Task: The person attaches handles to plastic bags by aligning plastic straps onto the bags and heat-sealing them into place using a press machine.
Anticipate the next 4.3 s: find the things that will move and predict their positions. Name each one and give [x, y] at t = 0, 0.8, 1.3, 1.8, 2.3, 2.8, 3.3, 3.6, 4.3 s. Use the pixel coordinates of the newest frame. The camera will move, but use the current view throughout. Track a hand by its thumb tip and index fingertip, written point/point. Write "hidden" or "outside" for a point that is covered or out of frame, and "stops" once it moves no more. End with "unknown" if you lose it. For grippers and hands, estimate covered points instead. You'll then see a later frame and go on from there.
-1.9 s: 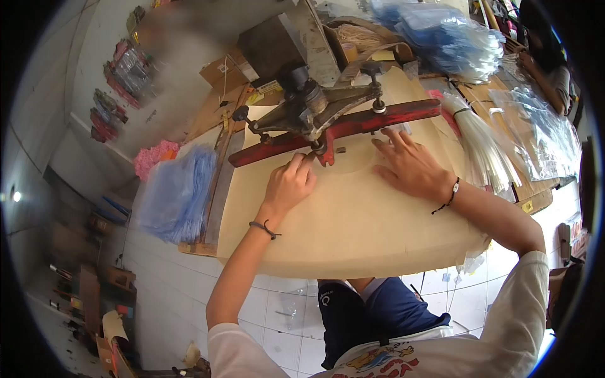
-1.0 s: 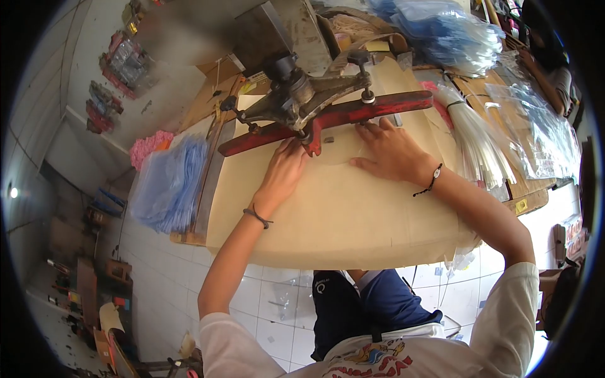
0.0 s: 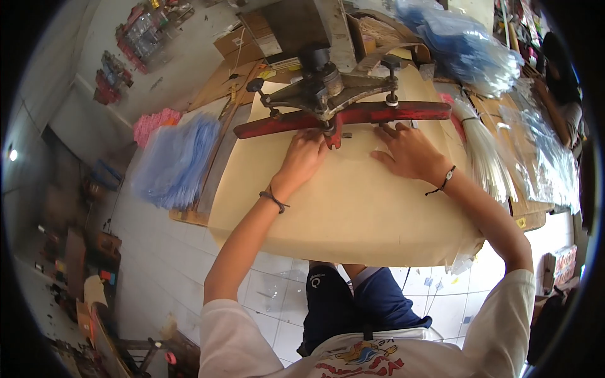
clear plastic bag with strap handle: [352, 191] [351, 192] [353, 193] [353, 195] [354, 194] [353, 195] [343, 194] [334, 194] [323, 206]
left hand: [324, 143]/[325, 137] [332, 146]/[328, 138] [336, 145]/[330, 140] [336, 147]/[328, 142] [331, 146]/[325, 139] [328, 144]/[320, 129] [317, 144]/[305, 130] [311, 143]/[303, 128] [290, 160]/[283, 152]
right hand: [376, 153]/[381, 129] [377, 155]/[383, 127] [376, 156]/[384, 129] [378, 155]/[382, 130] [378, 155]/[381, 126] [370, 153]/[375, 133] [355, 146]/[356, 126] [356, 145]/[353, 123] [351, 155]/[338, 141]

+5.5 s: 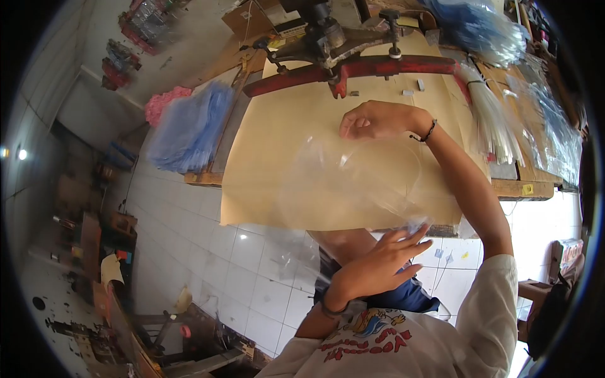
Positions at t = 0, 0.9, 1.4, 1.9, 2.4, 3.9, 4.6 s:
clear plastic bag with strap handle: [348, 198] [373, 204] [359, 192] [374, 195] [377, 186] [369, 192] [370, 193]
left hand: [416, 266]/[428, 241] [326, 138]/[312, 118] [290, 154]/[282, 144] [314, 142]/[304, 117] [322, 142]/[317, 141] [324, 145]/[318, 140] [318, 145]/[317, 141]
right hand: [349, 137]/[347, 137] [359, 149]/[352, 155] [383, 147]/[378, 139] [402, 146]/[388, 131] [384, 112]/[394, 122] [384, 142]/[390, 138] [391, 140]/[392, 131]

